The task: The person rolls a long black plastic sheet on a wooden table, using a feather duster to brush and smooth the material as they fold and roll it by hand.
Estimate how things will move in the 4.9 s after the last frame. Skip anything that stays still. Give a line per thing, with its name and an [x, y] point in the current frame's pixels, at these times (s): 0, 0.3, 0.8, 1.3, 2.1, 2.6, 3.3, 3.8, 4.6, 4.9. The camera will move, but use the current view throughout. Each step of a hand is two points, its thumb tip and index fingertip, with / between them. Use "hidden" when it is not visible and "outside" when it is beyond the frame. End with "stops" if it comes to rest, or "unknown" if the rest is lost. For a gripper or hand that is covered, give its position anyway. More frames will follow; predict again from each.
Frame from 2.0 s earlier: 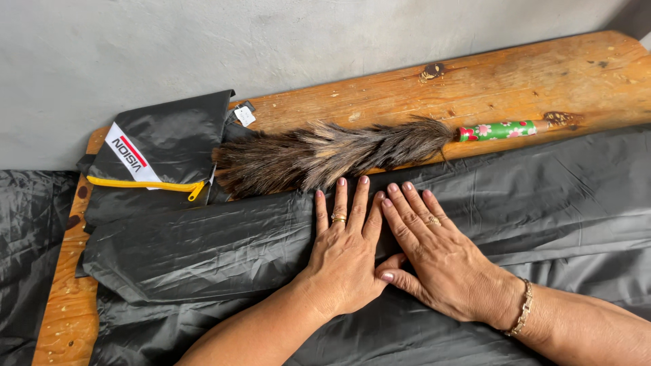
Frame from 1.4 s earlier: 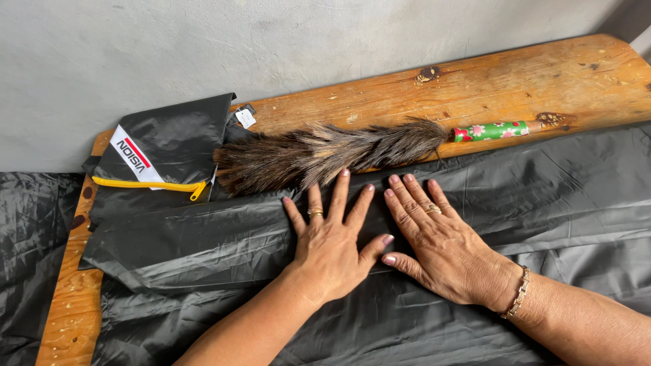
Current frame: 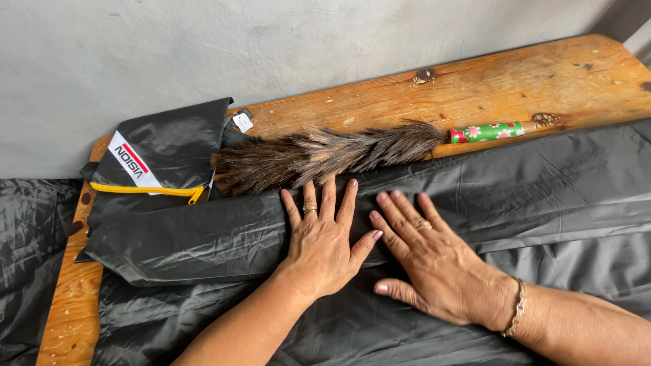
left hand: [380, 238]/[354, 185] [379, 241]/[354, 185] [381, 246]/[354, 187] [381, 245]/[355, 187] [380, 246]/[355, 187] [368, 240]/[355, 188] [358, 235]/[354, 188] [358, 234]/[354, 188] [359, 238]/[354, 189] [364, 241]/[355, 205]
right hand: [375, 295]/[374, 220] [383, 266]/[405, 193] [427, 213]/[492, 177] [395, 245]/[415, 182] [376, 283]/[368, 213] [374, 282]/[372, 213] [373, 292]/[374, 222] [365, 350]/[355, 306] [400, 210]/[408, 162] [403, 213]/[410, 162]

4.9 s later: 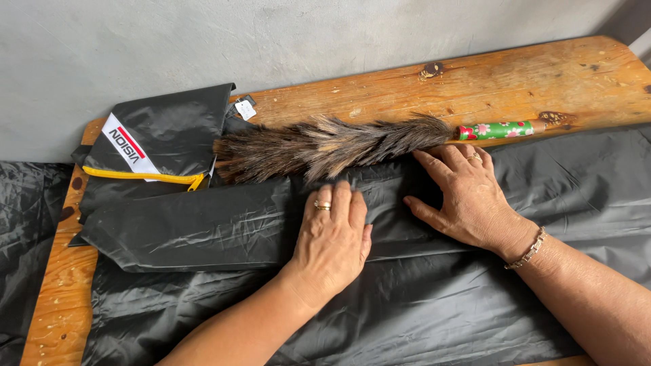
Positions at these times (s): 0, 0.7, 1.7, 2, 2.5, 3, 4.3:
long black plastic sheet: [376, 246] [378, 249] [379, 269] [375, 262] [366, 252] [355, 251] [387, 247]
left hand: [369, 236]/[361, 199] [370, 303]/[367, 263] [420, 303]/[369, 254] [417, 277]/[378, 271] [379, 256]/[352, 242] [335, 272]/[314, 300] [421, 306]/[391, 211]
right hand: [408, 209]/[416, 158] [410, 213]/[401, 160] [442, 252]/[442, 235] [439, 256]/[443, 255] [415, 269]/[425, 270] [406, 289]/[411, 297] [422, 250]/[425, 231]

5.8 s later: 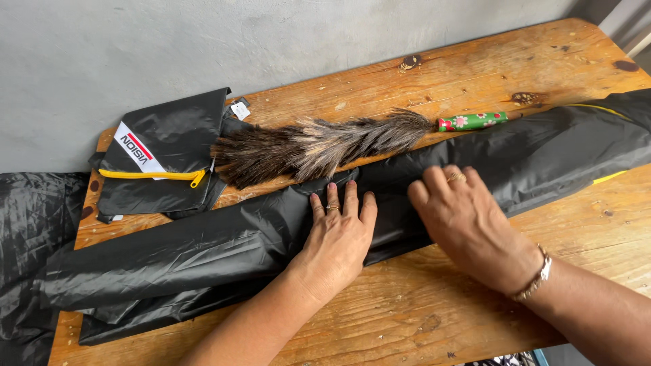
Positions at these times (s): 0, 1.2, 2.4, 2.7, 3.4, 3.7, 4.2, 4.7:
long black plastic sheet: [361, 219] [353, 235] [341, 243] [325, 256] [308, 268] [302, 270] [299, 269] [281, 273]
left hand: [354, 247]/[369, 199] [370, 250]/[370, 197] [380, 242]/[378, 194] [360, 256]/[352, 205] [352, 257]/[346, 206] [364, 247]/[359, 199] [372, 248]/[368, 199] [352, 239]/[341, 197]
right hand: [434, 207]/[425, 208] [369, 248]/[380, 191] [382, 234]/[387, 184] [390, 225]/[403, 171] [388, 232]/[396, 178] [372, 240]/[382, 185] [374, 239]/[390, 178] [365, 255]/[373, 195]

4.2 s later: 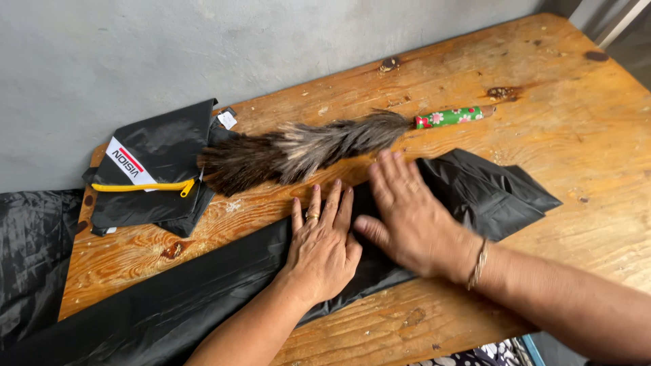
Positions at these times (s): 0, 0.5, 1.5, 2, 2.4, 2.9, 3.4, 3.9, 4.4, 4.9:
long black plastic sheet: [285, 268] [267, 273] [272, 266] [272, 266] [269, 266] [267, 266] [271, 264] [278, 259] [300, 246] [303, 245]
left hand: [356, 245]/[351, 199] [336, 237]/[325, 197] [354, 232]/[352, 188] [354, 232]/[351, 190] [354, 232]/[352, 189] [357, 231]/[348, 187] [344, 224]/[333, 179] [309, 225]/[292, 200] [324, 220]/[303, 189] [326, 223]/[302, 193]
right hand: [356, 236]/[369, 177] [348, 252]/[354, 194] [385, 178]/[398, 177] [382, 183]/[384, 159] [394, 178]/[388, 171] [338, 257]/[347, 190] [339, 267]/[341, 198] [390, 221]/[375, 184] [363, 287]/[338, 226] [403, 272]/[391, 195]

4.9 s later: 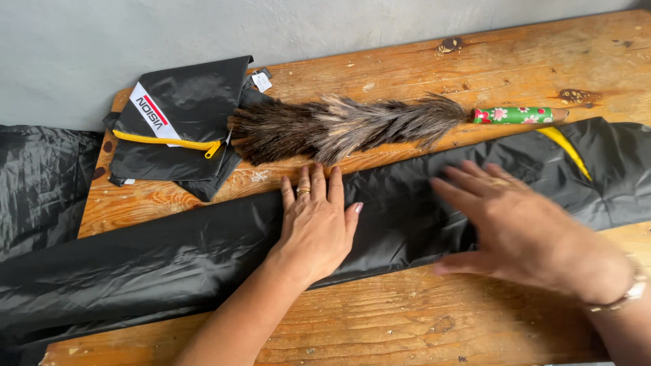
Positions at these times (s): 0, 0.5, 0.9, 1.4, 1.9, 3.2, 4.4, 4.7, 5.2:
long black plastic sheet: [331, 229] [339, 227] [340, 229] [349, 226] [340, 229] [404, 205] [422, 200] [438, 194] [437, 192]
left hand: [359, 209]/[336, 172] [367, 212]/[351, 174] [370, 213]/[356, 174] [365, 215]/[356, 174] [358, 210]/[339, 172] [375, 219]/[356, 176] [368, 219]/[353, 175] [382, 221]/[370, 176] [372, 220]/[366, 176]
right hand: [436, 274]/[436, 189] [422, 209]/[456, 153] [411, 221]/[434, 161] [375, 267]/[379, 198] [374, 278]/[373, 203] [391, 238]/[390, 185] [387, 231]/[384, 174] [422, 227]/[418, 172] [403, 223]/[399, 168]

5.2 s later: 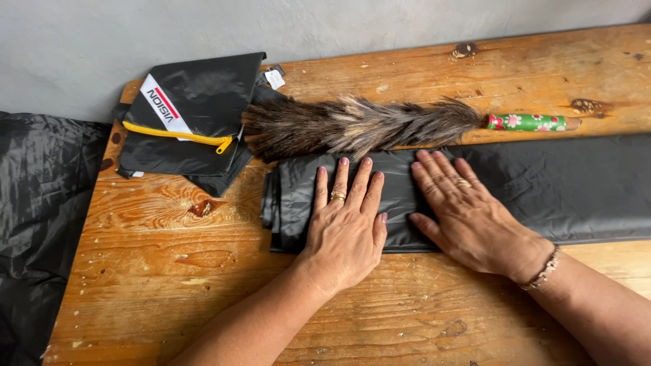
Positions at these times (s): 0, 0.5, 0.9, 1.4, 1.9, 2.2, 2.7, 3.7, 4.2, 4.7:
left hand: [386, 223]/[381, 178] [394, 217]/[378, 173] [388, 222]/[382, 177] [385, 226]/[379, 180] [434, 232]/[435, 171] [418, 228]/[432, 178] [414, 227]/[425, 175] [411, 224]/[424, 169] [412, 221]/[422, 170] [417, 236]/[420, 180]
right hand: [416, 227]/[414, 171] [402, 232]/[409, 175] [455, 186]/[481, 136] [412, 237]/[416, 181] [430, 222]/[434, 171] [458, 196]/[481, 140] [438, 208]/[450, 151] [429, 223]/[429, 170] [457, 191]/[473, 139] [438, 208]/[454, 154]

